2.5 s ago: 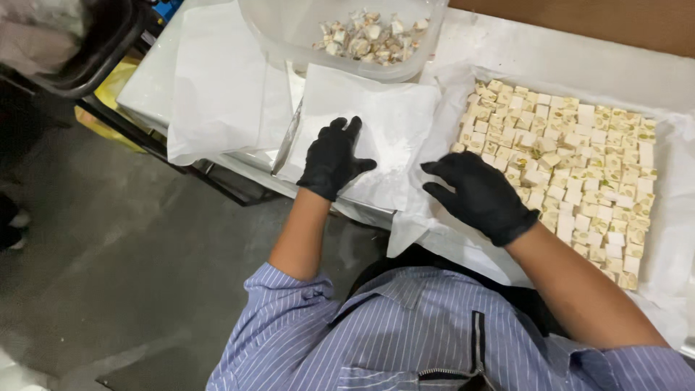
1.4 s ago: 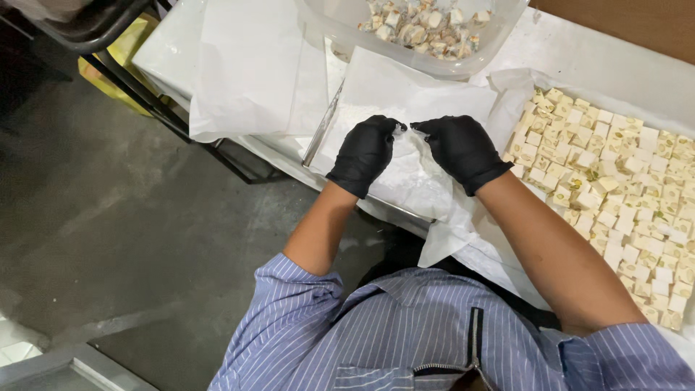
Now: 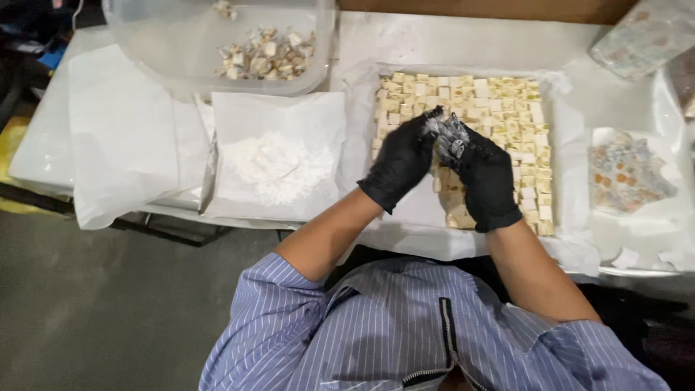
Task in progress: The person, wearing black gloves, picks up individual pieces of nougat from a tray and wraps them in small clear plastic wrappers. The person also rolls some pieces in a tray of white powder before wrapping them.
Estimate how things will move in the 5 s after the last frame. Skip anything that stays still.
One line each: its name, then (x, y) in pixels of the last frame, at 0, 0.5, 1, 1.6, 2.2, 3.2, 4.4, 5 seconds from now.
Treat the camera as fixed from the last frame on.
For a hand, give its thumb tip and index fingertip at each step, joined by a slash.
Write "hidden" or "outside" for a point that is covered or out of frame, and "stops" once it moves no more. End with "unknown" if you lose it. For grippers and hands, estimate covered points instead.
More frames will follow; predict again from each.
clear printed plastic wrapper: hidden hidden hidden hidden (590, 162) (483, 154) (451, 168) (460, 164)
left hand: (439, 131)/(443, 123) (494, 165)/(501, 140) (470, 183)/(460, 156) (454, 175)/(454, 166) (470, 176)/(462, 158) (472, 177)/(474, 170) (442, 176)/(440, 165) (454, 191)/(449, 161)
right hand: (454, 141)/(458, 124) (467, 157)/(476, 135) (454, 157)/(462, 148) (519, 175)/(523, 164) (601, 182)/(606, 177) (467, 177)/(476, 165) (461, 177)/(482, 137) (458, 177)/(473, 148)

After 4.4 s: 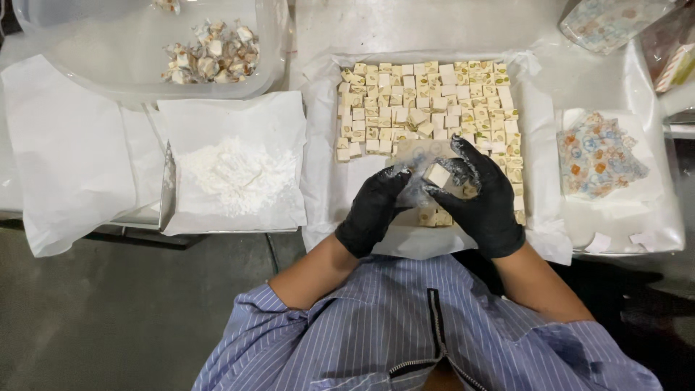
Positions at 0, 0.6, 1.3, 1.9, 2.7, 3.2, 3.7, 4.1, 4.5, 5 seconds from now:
clear printed plastic wrapper: (426, 172) (434, 169) (430, 168) (423, 165) (426, 164) (435, 162) (436, 159) (436, 160) (435, 162) (430, 164)
white nougat cube: (438, 175) (435, 175) (431, 176) (419, 168) (423, 170) (436, 171) (434, 168) (436, 170) (434, 172) (430, 173)
left hand: (416, 181)/(414, 168) (430, 196)/(424, 164) (440, 180)/(429, 168) (433, 171)/(424, 164) (422, 177)/(415, 171) (420, 182)/(415, 181) (437, 185)/(430, 176) (438, 198)/(429, 174) (436, 195)/(428, 171) (440, 187)/(430, 171)
right hand: (433, 187)/(453, 144) (431, 185)/(445, 155) (425, 183)/(434, 163) (426, 199)/(444, 164) (439, 193)/(433, 182) (444, 182)/(454, 173) (440, 180)/(451, 172) (446, 182)/(453, 173) (446, 181)/(452, 176) (443, 185)/(449, 178)

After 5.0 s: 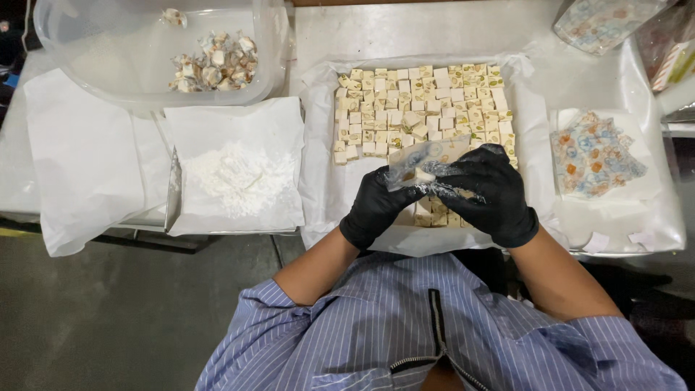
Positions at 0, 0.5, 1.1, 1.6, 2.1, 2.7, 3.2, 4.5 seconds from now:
clear printed plastic wrapper: (425, 166) (424, 166) (427, 165) (430, 169) (417, 172) (422, 174) (421, 179) (429, 183)
right hand: (438, 187)/(443, 179) (434, 186)/(443, 175) (442, 181)/(452, 165) (449, 168)/(455, 145) (440, 177)/(440, 170) (441, 181)/(446, 169) (438, 189)/(439, 176) (445, 208)/(447, 195)

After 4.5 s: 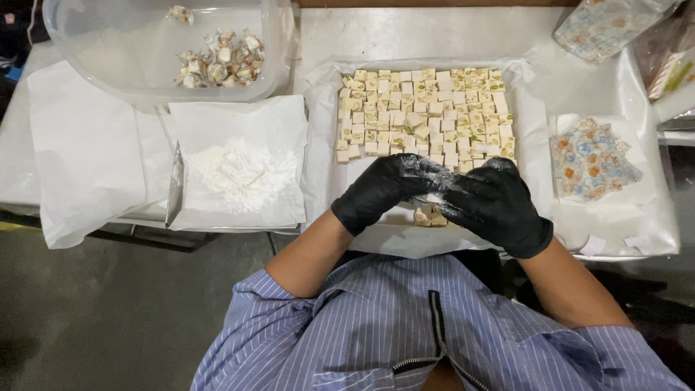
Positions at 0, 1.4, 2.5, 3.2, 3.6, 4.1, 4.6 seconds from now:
left hand: (436, 187)/(437, 166) (430, 174)/(429, 150) (437, 178)/(432, 149) (442, 172)/(438, 157) (443, 182)/(438, 159) (439, 175)/(435, 162) (435, 177)/(432, 163)
right hand: (445, 208)/(447, 195) (450, 189)/(446, 175) (456, 184)/(450, 173) (452, 189)/(456, 172) (457, 186)/(446, 175) (461, 191)/(455, 171) (458, 183)/(450, 173)

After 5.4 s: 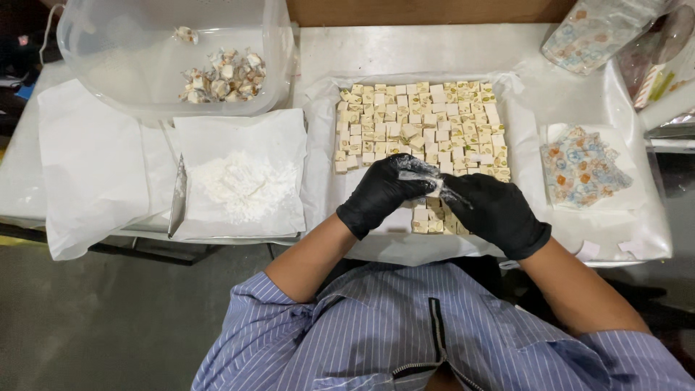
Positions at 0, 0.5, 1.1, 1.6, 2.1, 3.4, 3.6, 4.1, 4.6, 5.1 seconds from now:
left hand: (439, 186)/(433, 169) (424, 175)/(422, 163) (425, 199)/(426, 175) (428, 187)/(428, 158) (415, 187)/(419, 178) (408, 196)/(411, 187) (420, 186)/(421, 177) (430, 191)/(425, 181) (433, 193)/(427, 173) (427, 200)/(429, 168)
right hand: (448, 202)/(443, 176) (436, 197)/(434, 180) (440, 202)/(447, 183) (443, 194)/(450, 175) (440, 193)/(444, 177) (433, 198)/(438, 171) (436, 197)/(443, 169) (447, 195)/(443, 179) (437, 207)/(440, 174) (444, 206)/(451, 170)

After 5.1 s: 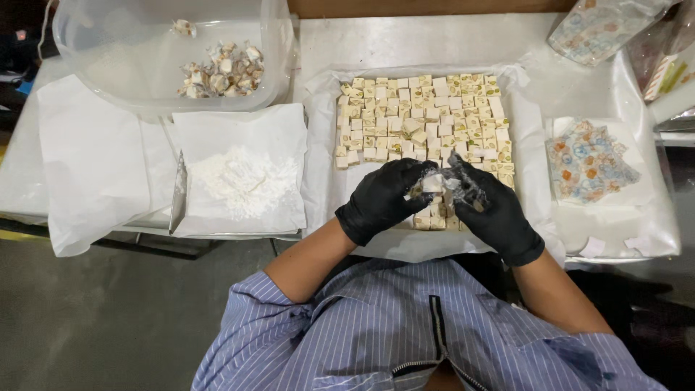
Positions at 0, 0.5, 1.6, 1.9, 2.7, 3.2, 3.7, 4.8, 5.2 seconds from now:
clear printed plastic wrapper: (433, 182) (216, 57) hidden hidden hidden hidden hidden hidden hidden
white nougat cube: (432, 184) (216, 57) hidden hidden hidden hidden hidden hidden hidden
clear printed plastic wrapper: hidden hidden hidden hidden (563, 163) (562, 159) (420, 181) (389, 166) (418, 182)
left hand: (429, 196)/(431, 164) (229, 65)/(206, 51) (430, 190)/(426, 184) (423, 195)/(438, 171) (430, 191)/(434, 177) (436, 197)/(434, 181) (423, 190)/(409, 173) (389, 166)/(390, 164) (421, 183)/(421, 181)
right hand: (446, 203)/(453, 166) (476, 199)/(476, 170) (485, 196)/(487, 186) (539, 187)/(554, 166) (563, 188)/(577, 189) (563, 184)/(572, 182) (433, 188)/(439, 177) (429, 180)/(434, 153) (426, 189)/(439, 157)

